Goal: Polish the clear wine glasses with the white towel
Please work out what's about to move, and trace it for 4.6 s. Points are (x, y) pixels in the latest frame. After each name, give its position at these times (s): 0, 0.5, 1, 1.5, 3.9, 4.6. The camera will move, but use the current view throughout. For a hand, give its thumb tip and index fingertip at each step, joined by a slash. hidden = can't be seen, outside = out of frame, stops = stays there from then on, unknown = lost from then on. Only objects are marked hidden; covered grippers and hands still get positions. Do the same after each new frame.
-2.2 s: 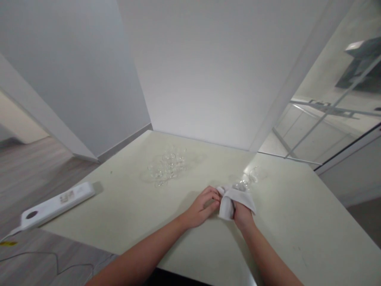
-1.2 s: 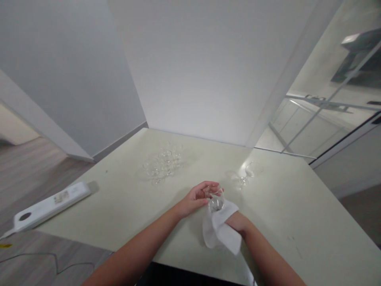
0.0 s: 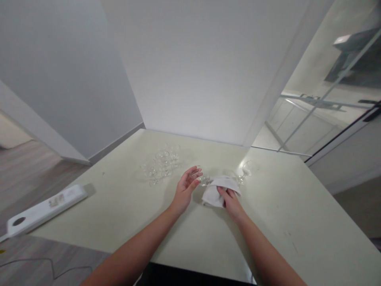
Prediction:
white towel: (218, 191) (215, 203) (211, 251) (208, 253) hidden (223, 200)
clear wine glass: (201, 180) (205, 187) (210, 182) (221, 184) (248, 175) (248, 175)
clear wine glass: (173, 156) (173, 156) (173, 156) (173, 156) (179, 159) (215, 185)
left hand: (198, 180)/(197, 169) (205, 195)/(200, 175) (208, 190)/(202, 171) (219, 196)/(221, 190) (186, 159)/(183, 158) (213, 196)/(216, 190)
right hand: (217, 189)/(215, 186) (214, 200)/(209, 193) (218, 260)/(212, 255) (214, 258)/(208, 251) unknown

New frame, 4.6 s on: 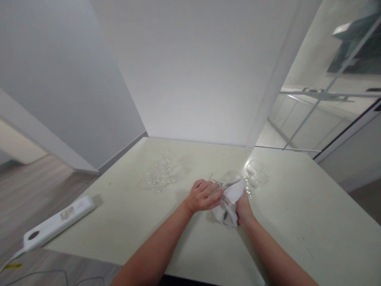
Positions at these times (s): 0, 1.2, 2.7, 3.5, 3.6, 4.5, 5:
white towel: (229, 204) (219, 199) (224, 206) (225, 210) (223, 209) (221, 208) (221, 207)
clear wine glass: (219, 189) (215, 190) (217, 189) (219, 198) (217, 197) (226, 188) (219, 190)
left hand: (218, 200)/(221, 194) (208, 171)/(212, 184) (204, 168)/(209, 177) (211, 176)/(214, 184) (207, 172)/(211, 180) (210, 175)/(213, 185) (223, 193)/(218, 180)
right hand: (231, 190)/(232, 185) (221, 205)/(216, 197) (229, 193)/(225, 186) (222, 197)/(226, 192) (222, 196)/(224, 191) unknown

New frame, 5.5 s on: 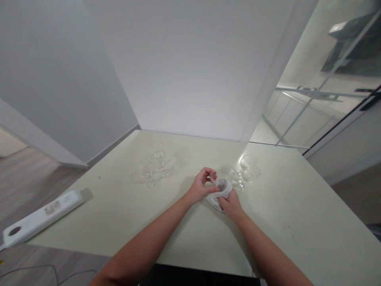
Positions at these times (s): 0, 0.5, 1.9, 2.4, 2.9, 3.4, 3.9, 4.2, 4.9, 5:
white towel: (219, 196) (216, 205) (220, 207) (219, 222) (216, 240) (216, 238) (217, 237) (217, 224) (219, 208) (219, 207)
clear wine glass: (218, 184) (219, 187) (225, 186) (228, 202) (243, 188) (250, 188) stops
left hand: (219, 192)/(215, 174) (219, 197)/(222, 176) (227, 204)/(222, 172) (237, 225)/(223, 178) (248, 210)/(243, 176) (256, 201)/(247, 182) (255, 197)/(243, 183) (202, 166)/(197, 164) (173, 170)/(159, 170) (172, 167)/(159, 168)
right hand: (214, 195)/(213, 191) (212, 203)/(213, 200) (218, 186)/(216, 183) unknown

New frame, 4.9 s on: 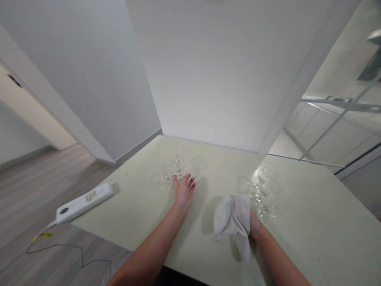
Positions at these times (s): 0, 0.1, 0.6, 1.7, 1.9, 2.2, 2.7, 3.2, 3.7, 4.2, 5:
white towel: (233, 221) (233, 219) (231, 205) (229, 207) (234, 220) (235, 198) (234, 213) (239, 218) (240, 213) (236, 217) (237, 227)
clear wine glass: (178, 171) (178, 170) (217, 190) (227, 203) (226, 210) (230, 200) (225, 201) (226, 202) (229, 202) (231, 203) (226, 210)
left hand: (189, 175)/(176, 174) (189, 172)/(177, 171) (211, 187)/(210, 180) (216, 191)/(214, 196) (219, 201)/(218, 204) (217, 188)/(221, 192) (220, 202)/(219, 198) (220, 199)/(217, 196) (222, 203)/(219, 204) (224, 199)/(218, 199) (218, 191)/(213, 197)
right hand: (241, 202)/(231, 208) (245, 198)/(232, 206) (244, 198)/(230, 199) (228, 209)/(227, 198) (232, 200)/(230, 199) (230, 208)/(235, 193) (231, 203)/(230, 197) (236, 198)/(233, 197) (243, 193)/(237, 192) (233, 205)/(231, 197) (227, 211)/(225, 208)

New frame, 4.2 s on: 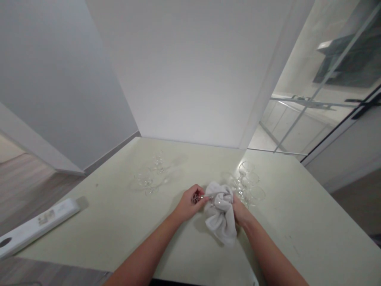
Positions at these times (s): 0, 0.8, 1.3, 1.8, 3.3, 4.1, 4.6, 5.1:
white towel: (221, 213) (222, 223) (215, 216) (220, 199) (217, 239) (211, 205) (215, 242) (216, 242)
clear wine glass: (214, 200) (211, 208) (209, 204) (225, 186) (207, 207) (204, 197) (207, 181) (229, 171)
left hand: (208, 198)/(203, 198) (203, 190)/(197, 197) (200, 186)/(195, 193) (212, 201)/(209, 205) (199, 211)/(211, 192) (210, 207)/(204, 184) (213, 184)/(206, 169) (238, 171)/(230, 159)
right hand: (217, 202)/(215, 195) (213, 209)/(210, 206) (215, 204)/(215, 197) (218, 195)/(219, 188) (208, 225)/(202, 220) (211, 194)/(209, 192) (204, 230)/(206, 224) (205, 229)/(202, 219)

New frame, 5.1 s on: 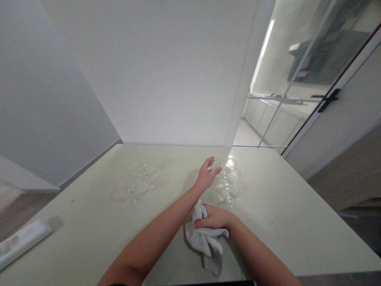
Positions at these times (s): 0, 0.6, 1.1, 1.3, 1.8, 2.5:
white towel: (205, 240) (203, 236) (195, 210) (202, 207) (198, 206) (197, 206)
clear wine glass: (127, 191) (127, 191) (127, 191) (125, 187) (184, 196) (188, 202)
left hand: (222, 168)/(215, 158) (222, 169)/(215, 157) (142, 182)/(106, 183) (145, 182)/(109, 186) (184, 199)/(188, 186) (179, 191)/(176, 201)
right hand: (194, 229)/(191, 220) (198, 214)/(195, 217) (207, 199)/(198, 204) (216, 189)/(202, 196) (194, 205)/(192, 195) (192, 215)/(194, 193)

